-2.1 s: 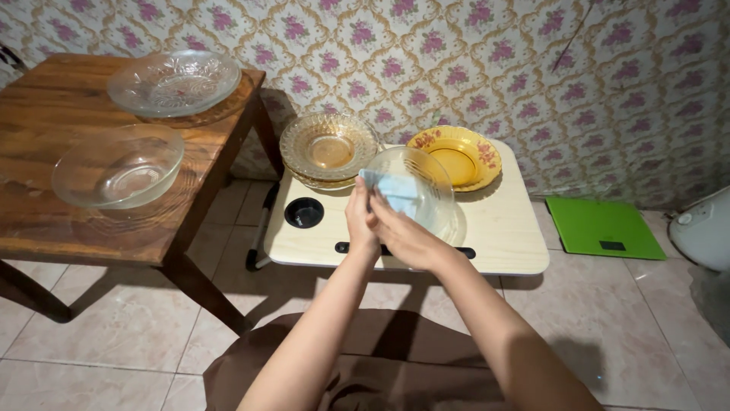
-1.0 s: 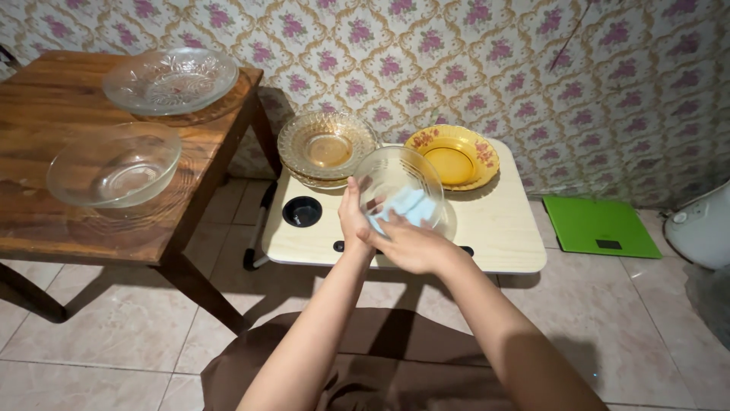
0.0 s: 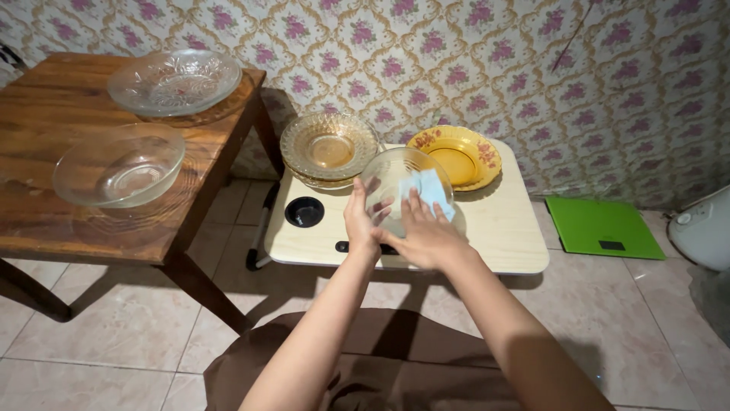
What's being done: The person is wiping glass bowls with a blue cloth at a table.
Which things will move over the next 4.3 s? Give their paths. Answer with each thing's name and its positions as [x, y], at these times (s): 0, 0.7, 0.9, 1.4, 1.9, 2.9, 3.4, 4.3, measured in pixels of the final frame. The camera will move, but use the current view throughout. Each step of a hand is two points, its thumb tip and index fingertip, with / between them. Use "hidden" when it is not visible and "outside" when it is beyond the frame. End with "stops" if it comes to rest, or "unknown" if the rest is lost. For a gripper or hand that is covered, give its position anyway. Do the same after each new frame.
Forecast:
light blue cloth: [425, 193] [429, 190] [417, 183] [406, 214] [401, 187] [428, 151] [426, 198] [408, 205]
right hand: [374, 233]/[406, 193] [381, 236]/[409, 189] [369, 227]/[391, 172] [376, 248]/[388, 223] [370, 219]/[374, 179] [406, 186]/[406, 147] [425, 183]/[425, 182] [426, 191]/[408, 184]

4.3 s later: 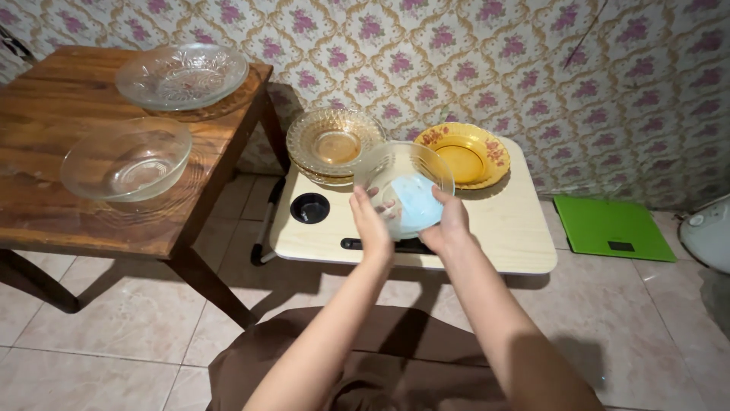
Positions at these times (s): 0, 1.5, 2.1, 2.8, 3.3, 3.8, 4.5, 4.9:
light blue cloth: [415, 203] [413, 195] [416, 206] [412, 205] [414, 216] [413, 218] [385, 210] [334, 181]
clear ribbed glass bowl: [404, 188] [415, 170] [414, 182] [413, 178] [407, 189] [405, 190] [361, 186] [291, 138]
left hand: [360, 189]/[371, 184] [372, 176]/[378, 163] [366, 179]/[383, 171] [360, 182]/[375, 171] [359, 173]/[368, 168] [361, 191]/[359, 185] [315, 188]/[314, 178] [241, 157]/[228, 149]
right hand: [434, 189]/[415, 181] [435, 185]/[411, 171] [446, 189]/[417, 180] [436, 193]/[415, 181] [428, 204]/[410, 193] [426, 213]/[413, 193] [388, 200]/[378, 194] [334, 161]/[327, 167]

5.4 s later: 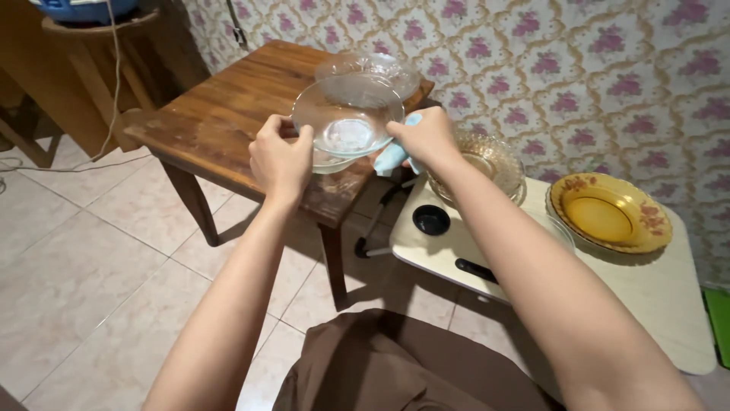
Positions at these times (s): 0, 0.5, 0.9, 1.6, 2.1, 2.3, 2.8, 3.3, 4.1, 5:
light blue cloth: [395, 153] [359, 160] [358, 165] [478, 165] [601, 289] [579, 301] [586, 301] [596, 291] [609, 203] [613, 227]
clear ribbed glass bowl: [348, 114] [314, 125] [310, 129] [324, 133] stops
clear ribbed glass bowl: [551, 237] [551, 237] [551, 237] [551, 237] [551, 237] [557, 254] [561, 252] [563, 248] [595, 230] [591, 236]
left hand: [305, 126]/[295, 124] [269, 130]/[263, 126] [267, 133]/[267, 132] [386, 131]/[380, 111] [514, 251]/[494, 241] [526, 258]/[501, 243] [521, 254]/[507, 248] [499, 235]/[493, 245] [527, 233]/[536, 223] [516, 237]/[528, 226]
right hand: [390, 127]/[403, 139] [353, 132]/[369, 142] [346, 135]/[366, 138] [480, 142]/[475, 147] [592, 256]/[611, 266] [566, 266]/[594, 276] [584, 275]/[602, 275] [593, 266]/[595, 276] [557, 225]/[603, 187] [533, 259]/[589, 223]

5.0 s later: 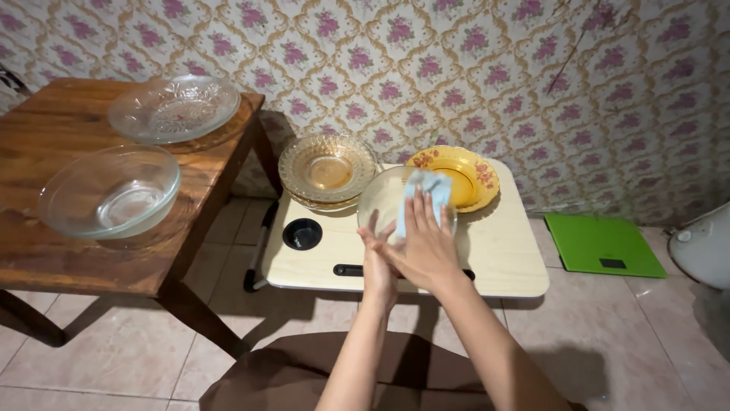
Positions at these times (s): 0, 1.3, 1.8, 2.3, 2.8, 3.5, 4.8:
light blue cloth: [424, 196] [412, 222] [389, 208] [425, 206] [390, 219] [406, 195] [411, 212]
clear ribbed glass bowl: [406, 211] [391, 218] [410, 218] [405, 214] [410, 216] [418, 213] [403, 206]
left hand: [358, 229]/[374, 212] [345, 240]/[360, 220] [359, 237]/[381, 218] [356, 236]/[371, 217] [362, 238]/[380, 220] [369, 237]/[383, 209] [349, 232]/[369, 211]
right hand: [371, 246]/[410, 197] [370, 260]/[399, 229] [361, 254]/[373, 210] [380, 253]/[411, 213] [375, 265]/[374, 224] [369, 243]/[388, 192] [376, 259]/[397, 230]

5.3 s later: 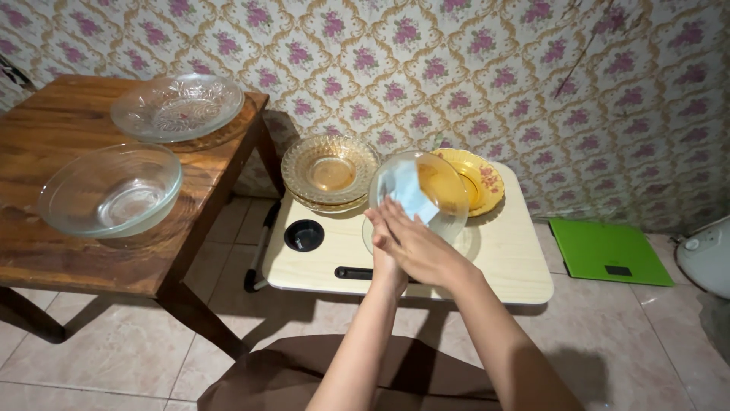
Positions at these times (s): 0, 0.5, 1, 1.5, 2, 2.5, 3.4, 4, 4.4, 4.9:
light blue cloth: [408, 192] [436, 185] [395, 209] [425, 220] [415, 221] [414, 202] [410, 215] [406, 212] [429, 207] [412, 225]
clear ribbed glass bowl: [419, 199] [415, 195] [414, 200] [416, 203] [414, 200] [420, 198] [404, 199] [410, 204] [409, 209] [406, 203]
left hand: [367, 217]/[389, 199] [365, 209]/[382, 195] [365, 216]/[391, 205] [363, 217]/[383, 202] [364, 212]/[390, 199] [367, 206]/[385, 196] [356, 203]/[378, 196] [361, 210]/[385, 201] [359, 213]/[380, 202] [356, 206]/[385, 195]
right hand: [373, 240]/[381, 200] [389, 230]/[416, 199] [384, 239]/[391, 211] [390, 251]/[416, 215] [387, 243]/[389, 217] [382, 226]/[392, 187] [374, 240]/[387, 211] [373, 235]/[383, 201] [381, 239]/[409, 200] [370, 247]/[384, 215]

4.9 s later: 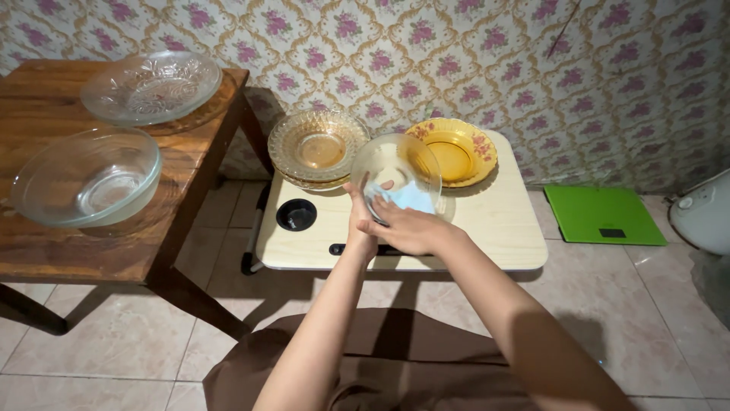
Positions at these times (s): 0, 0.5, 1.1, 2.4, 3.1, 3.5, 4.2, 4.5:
light blue cloth: [401, 201] [408, 173] [421, 174] [411, 193] [432, 167] [422, 179] [420, 181] [428, 184]
right hand: [358, 225]/[372, 192] [363, 205]/[379, 161] [365, 201]/[398, 164] [381, 250]/[387, 201] [449, 147]/[448, 147] [429, 172]/[421, 167] [430, 174]/[421, 170] [442, 174]/[433, 168]

